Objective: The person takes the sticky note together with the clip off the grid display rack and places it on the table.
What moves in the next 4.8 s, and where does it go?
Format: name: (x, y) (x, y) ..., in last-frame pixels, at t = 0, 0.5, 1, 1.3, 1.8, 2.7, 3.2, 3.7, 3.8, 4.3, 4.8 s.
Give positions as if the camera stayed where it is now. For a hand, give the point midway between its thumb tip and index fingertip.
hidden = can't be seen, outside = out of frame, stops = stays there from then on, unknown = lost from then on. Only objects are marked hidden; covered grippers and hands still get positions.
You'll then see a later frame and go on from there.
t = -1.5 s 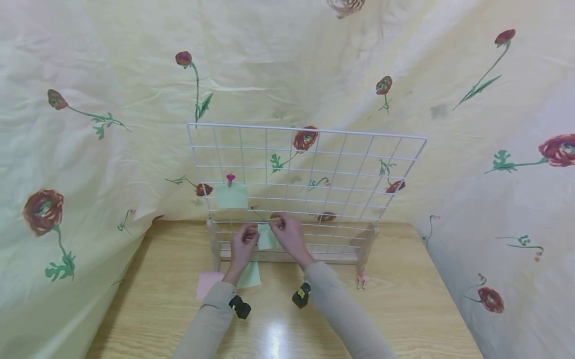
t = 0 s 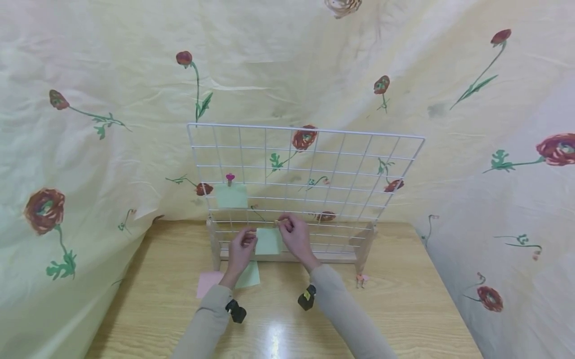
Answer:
light green sticky note: (268, 241) (266, 249) (265, 254) (263, 258) (259, 263) (245, 273) (236, 277) (227, 280) (226, 280) (218, 281) (208, 280)
yellow heart clip: (279, 222) (282, 226) (285, 233) (289, 237) (297, 245) (313, 255) (327, 257) (340, 261) (342, 262) (353, 267) (364, 272)
left hand: (266, 235) (263, 242) (263, 248) (261, 251) (258, 255) (244, 266) (234, 270) (224, 273) (222, 273) (214, 274) (203, 275)
right hand: (287, 222) (292, 225) (295, 233) (300, 236) (309, 244) (324, 251) (337, 254) (349, 258) (351, 259) (363, 265) (376, 270)

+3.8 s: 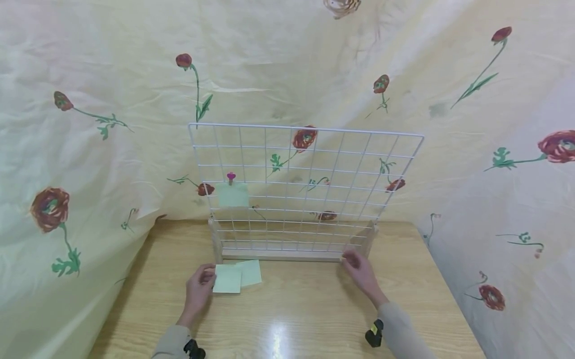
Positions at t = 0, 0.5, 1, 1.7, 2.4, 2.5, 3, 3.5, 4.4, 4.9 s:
light green sticky note: (227, 278) (220, 280) (210, 279) (198, 279) (186, 282) (186, 282) (187, 282) stops
yellow heart clip: (342, 260) (354, 266) (366, 271) (373, 279) (372, 281) stops
left hand: (224, 272) (216, 273) (205, 273) (191, 274) (179, 278) (179, 278) (179, 277) (181, 274) (191, 262) (202, 253)
right hand: (352, 258) (364, 264) (377, 268) (384, 278) (384, 280) (384, 280) (385, 280) (389, 276) (361, 265) (341, 257)

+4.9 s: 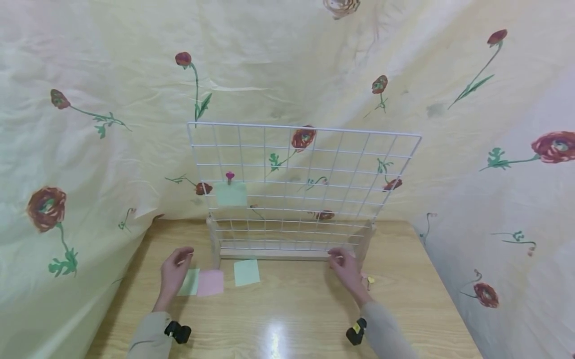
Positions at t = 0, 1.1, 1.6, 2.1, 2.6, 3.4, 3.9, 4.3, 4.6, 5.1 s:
left hand: (201, 252) (223, 219) (225, 201) (225, 197) (225, 193) (224, 194) (225, 193) (226, 191) stops
right hand: (339, 257) (304, 235) (289, 222) (280, 209) (268, 195) (247, 180) (239, 175) (236, 173) (239, 174) (240, 177)

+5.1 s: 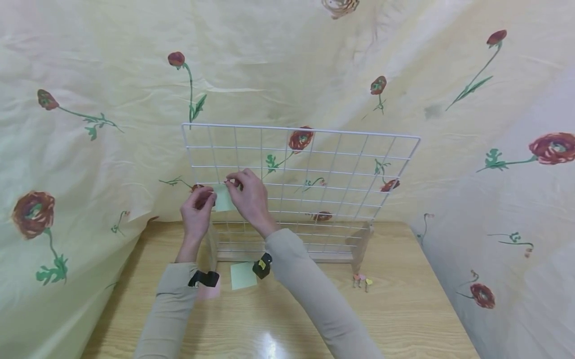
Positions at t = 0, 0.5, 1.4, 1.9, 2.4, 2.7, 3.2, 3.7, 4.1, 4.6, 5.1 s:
light green sticky note: (224, 198) (227, 200) (230, 217) (226, 231) (223, 241) (219, 249) (213, 263) (209, 273) (207, 277) (205, 284) (202, 290)
magenta heart clip: (227, 182) (230, 181) (255, 192) (277, 207) (288, 231) (295, 238) (302, 250) (316, 259) (332, 262) (347, 267) (359, 272)
left hand: (223, 192) (225, 193) (224, 211) (221, 225) (218, 235) (214, 244) (208, 257) (205, 265) (203, 269) (201, 277) (198, 283)
right hand: (236, 181) (239, 177) (265, 189) (286, 204) (295, 227) (303, 235) (309, 248) (324, 256) (339, 259) (355, 265) (369, 268)

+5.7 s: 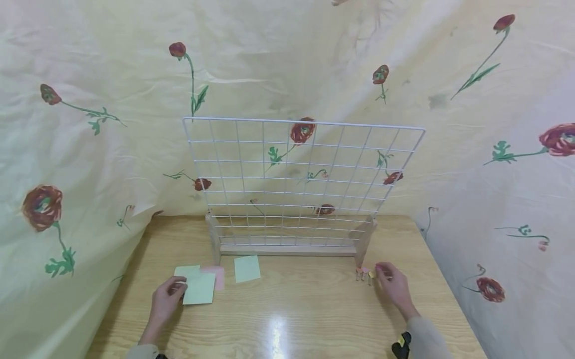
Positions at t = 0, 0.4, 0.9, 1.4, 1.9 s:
light green sticky note: (199, 288) (196, 294) (191, 303) (185, 309) (186, 308)
left hand: (194, 283) (191, 288) (186, 297) (181, 302) (182, 302)

